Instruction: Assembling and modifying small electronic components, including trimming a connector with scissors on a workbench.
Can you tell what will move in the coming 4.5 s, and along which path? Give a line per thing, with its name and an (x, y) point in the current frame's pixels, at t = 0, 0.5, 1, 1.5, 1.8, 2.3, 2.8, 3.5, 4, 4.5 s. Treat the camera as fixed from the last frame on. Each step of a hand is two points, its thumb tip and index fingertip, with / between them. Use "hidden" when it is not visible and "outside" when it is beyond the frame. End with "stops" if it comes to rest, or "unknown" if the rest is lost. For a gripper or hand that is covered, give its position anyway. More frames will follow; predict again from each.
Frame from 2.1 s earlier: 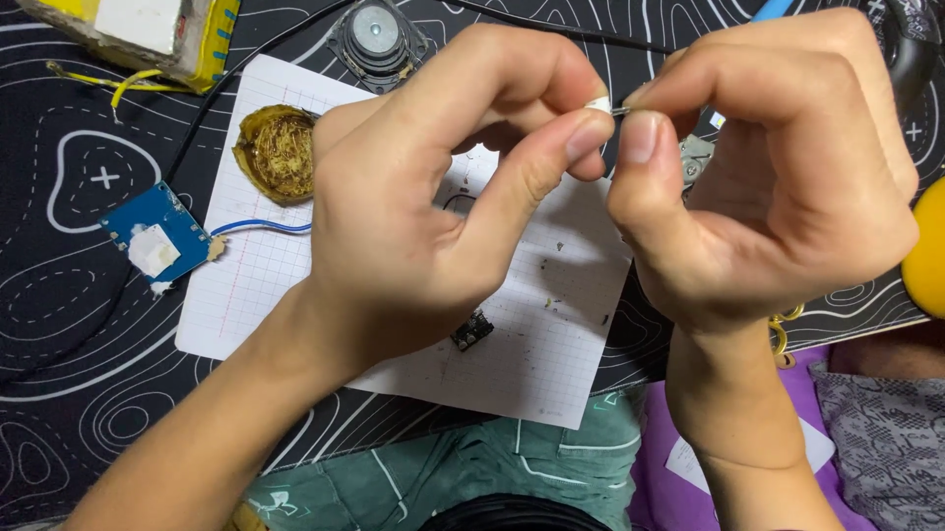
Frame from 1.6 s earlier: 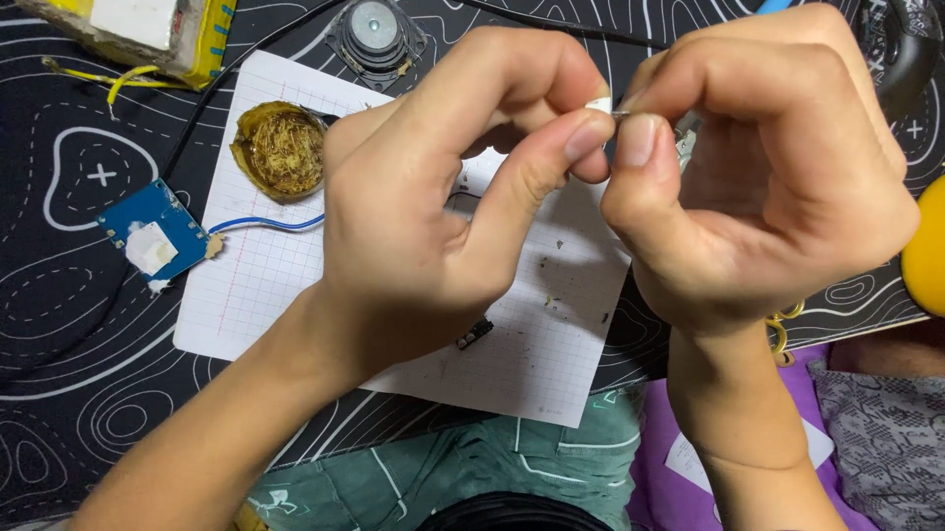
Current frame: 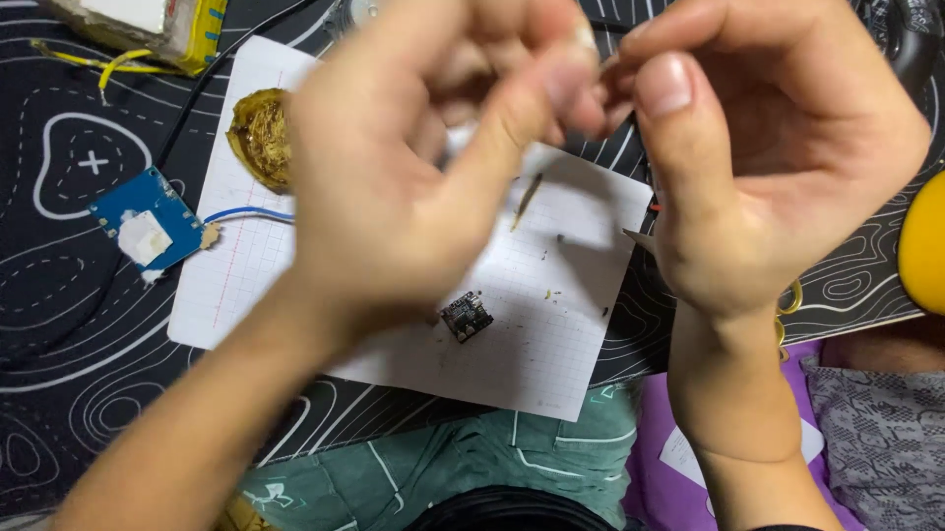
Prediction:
small white pin connector: (585, 38) hidden hidden hidden hidden (413, 137) (500, 158) (512, 159) (523, 176) (530, 182)
left hand: (566, 59)/(562, 60) (341, 57)/(312, 81) (359, 41)/(301, 98) (335, 54)/(300, 94) (340, 110)/(357, 113) (417, 147)/(423, 124) (490, 157)/(501, 144) (509, 184)/(505, 143) (518, 202)/(512, 153) (519, 205)/(517, 159)
right hand: (643, 53)/(643, 53) (472, 169)/(471, 157) (415, 153)/(411, 146) (405, 157)/(404, 147) (403, 139)/(430, 144) (550, 102)/(623, 33) (569, 106)/(600, 86) (540, 157)/(568, 132) (553, 184)/(576, 156) (561, 189)/(579, 167)

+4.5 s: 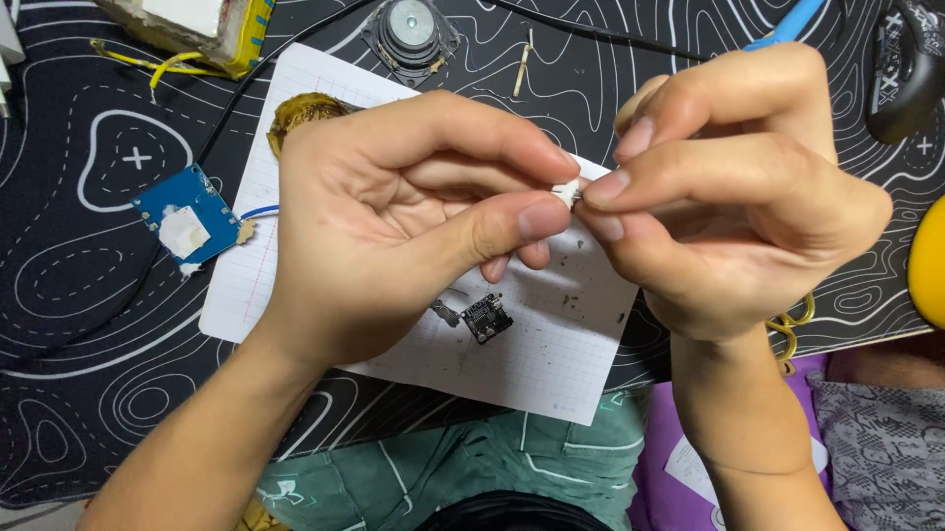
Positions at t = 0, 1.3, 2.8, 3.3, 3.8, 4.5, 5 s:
small white pin connector: (567, 192) (528, 131) (513, 127) (525, 140) (513, 130) (525, 152) (516, 138)
left hand: (558, 214)/(556, 171) (515, 143)/(520, 126) (503, 135)/(503, 139) (508, 144)/(508, 149) (494, 141)/(492, 147) (484, 169)/(473, 167) (486, 176)/(469, 169)
right hand: (596, 199)/(612, 179) (558, 134)/(564, 118) (562, 109)/(563, 107) (547, 126)/(557, 134) (550, 121)/(551, 121) (563, 129)/(549, 131) (534, 133)/(541, 140)

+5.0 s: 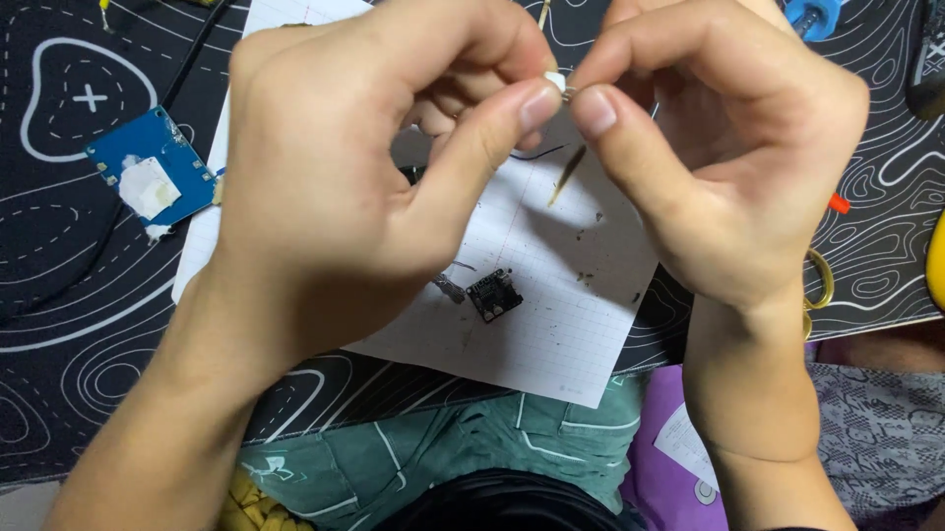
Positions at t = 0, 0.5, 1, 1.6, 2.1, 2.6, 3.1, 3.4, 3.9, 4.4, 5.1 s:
small white pin connector: (555, 83) (540, 75) (543, 81) (545, 88) (615, 80) (587, 135) (578, 143) (574, 142) (581, 139) (574, 139) (585, 147)
green circuit board with black knob: (436, 173) (436, 173) (436, 173) (439, 188) (500, 54) (571, 83) (583, 81) (588, 78) (597, 71) (616, 62) (631, 77)
left hand: (516, 129)/(498, 119) (486, 138)/(461, 121) (508, 147)/(486, 124) (437, 187)/(420, 168) (507, 80)/(493, 12) (528, 114)/(517, 46) (538, 121)/(534, 55) (529, 109)/(524, 41) (547, 116)/(545, 46) (555, 137)/(561, 72) (572, 135)/(583, 66)
right hand: (579, 77)/(582, 88) (554, 87)/(577, 77) (531, 103)/(550, 73) (548, 71)/(544, 67) (622, 87)/(639, 39) (571, 134)/(635, 96) (560, 146)/(610, 107) (563, 143)/(608, 106) (582, 143)/(614, 108) (557, 140)/(612, 104) (577, 146)/(621, 115)

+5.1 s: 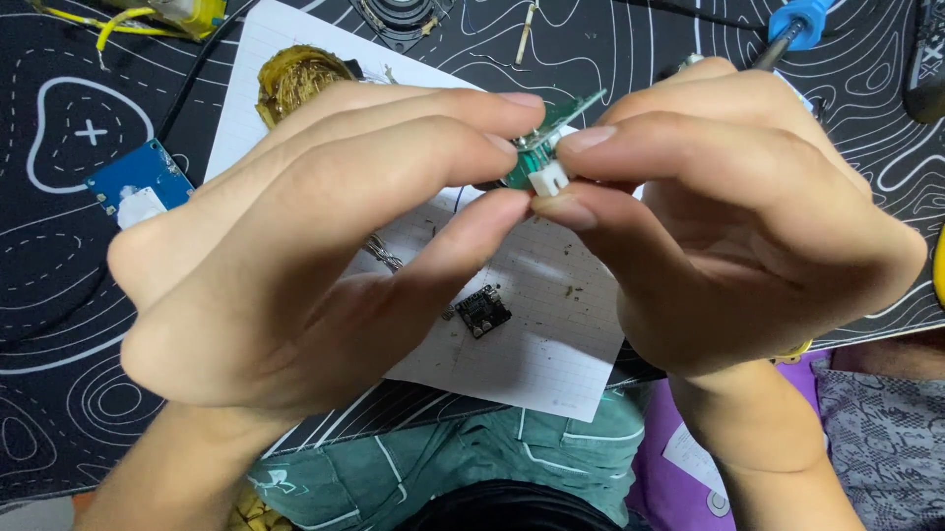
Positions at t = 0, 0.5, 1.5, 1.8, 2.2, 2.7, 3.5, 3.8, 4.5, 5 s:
small white pin connector: (548, 178) (551, 194) (567, 218) (565, 229) (578, 233) (580, 215) (583, 184) (579, 175) (584, 177) (605, 196)
green circuit board with black knob: (542, 142) (537, 164) (538, 201) (546, 212) (553, 214) (580, 188) (549, 163) (531, 160) (515, 155) (537, 186)
left hand: (528, 172)/(530, 111) (527, 176)/(529, 115) (538, 173)/(545, 119) (550, 168)/(559, 113) (552, 169)/(571, 115) (534, 234)/(549, 193) (499, 194)/(543, 180) (528, 184)/(530, 175) (521, 171)/(550, 103) (541, 236)/(546, 97)
right hand: (540, 179)/(582, 147) (554, 195)/(592, 158) (553, 217)/(584, 136) (558, 245)/(583, 143) (559, 236)/(590, 140) (567, 233)/(606, 167) (588, 192)/(624, 136) (578, 170)/(610, 137) (569, 173)/(623, 140) (594, 168)/(666, 130)

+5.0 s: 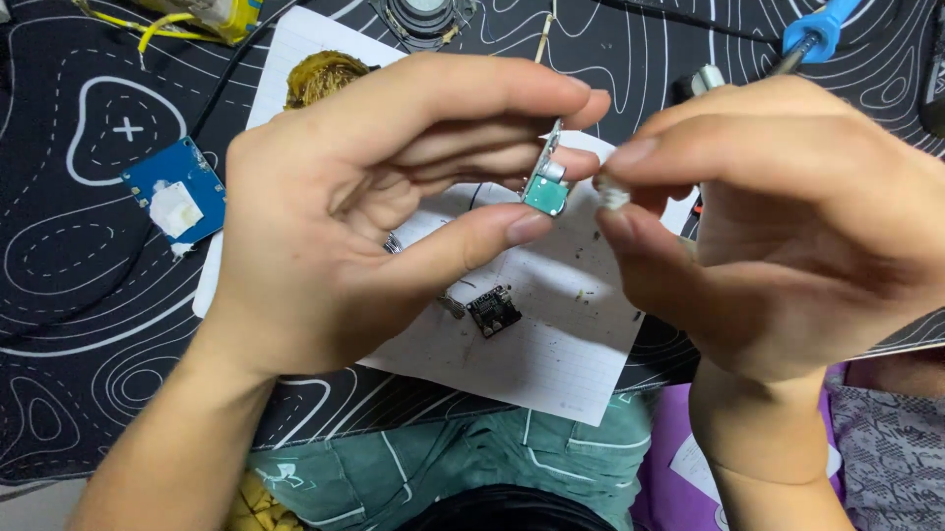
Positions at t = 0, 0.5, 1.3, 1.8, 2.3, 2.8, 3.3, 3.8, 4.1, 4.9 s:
small white pin connector: (613, 193) (565, 191) (549, 185) (543, 189) (534, 191) (523, 204) (516, 203) (513, 201) (513, 201) (514, 212)
green circuit board with black knob: (546, 180) (540, 176) (527, 175) (520, 179) (512, 180) (501, 189) (495, 186) (488, 179) (483, 179) (478, 193)
left hand: (549, 229)/(557, 94) (546, 211)/(556, 108) (532, 203)/(535, 104) (526, 207)/(529, 110) (525, 204)/(515, 112) (514, 214)/(497, 124) (505, 207)/(493, 129) (498, 212)/(491, 142) (486, 210)/(479, 144) (484, 188)/(482, 140)
right hand: (603, 166)/(674, 129) (602, 166)/(669, 134) (559, 177)/(615, 147) (545, 183)/(595, 155) (528, 197)/(574, 170) (517, 202)/(559, 180) (508, 198)/(549, 176) (496, 205)/(532, 176) (502, 216)/(531, 173) (498, 215)/(535, 186)

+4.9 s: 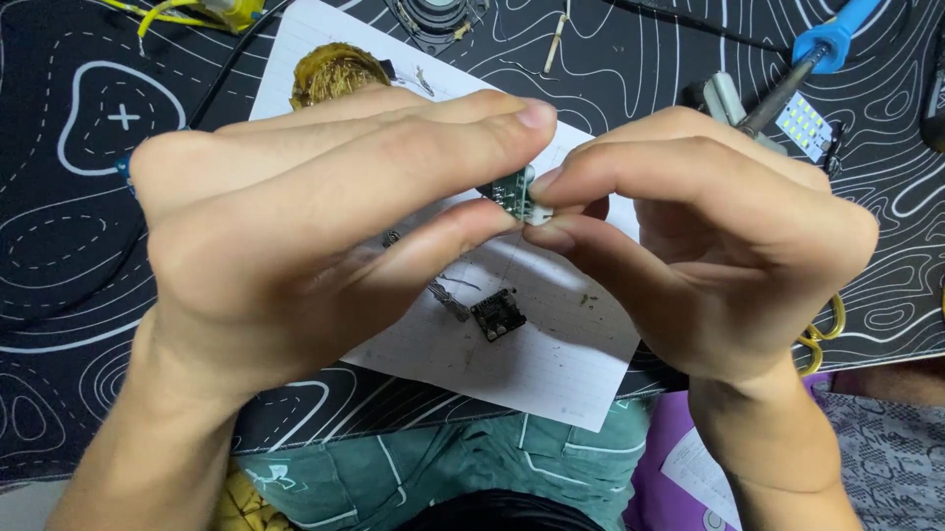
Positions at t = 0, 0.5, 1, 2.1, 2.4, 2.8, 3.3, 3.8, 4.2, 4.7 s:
small white pin connector: (539, 214) (551, 218) (594, 189) (589, 178) (586, 191) (588, 189) (610, 162) (648, 192) (664, 229) (632, 236)
green circuit board with black knob: (511, 193) (518, 202) (560, 186) (563, 184) (562, 198) (564, 199) (581, 176) (593, 199) (626, 250) (588, 252)
left hand: (517, 188)/(519, 139) (520, 189)/(537, 144) (537, 185)/(549, 128) (543, 166)/(555, 95) (524, 171)/(557, 115) (538, 171)/(555, 106) (529, 237)/(578, 112) (550, 240)/(608, 161) (581, 250)/(671, 211) (598, 287)/(645, 225)
right hand: (523, 216)/(562, 188) (541, 211)/(572, 193) (587, 190)/(635, 156) (603, 199)/(625, 178) (600, 215)/(622, 186) (598, 211)/(621, 183) (620, 196)/(650, 143) (669, 209)/(671, 157) (664, 247)/(710, 191) (653, 255)/(683, 198)

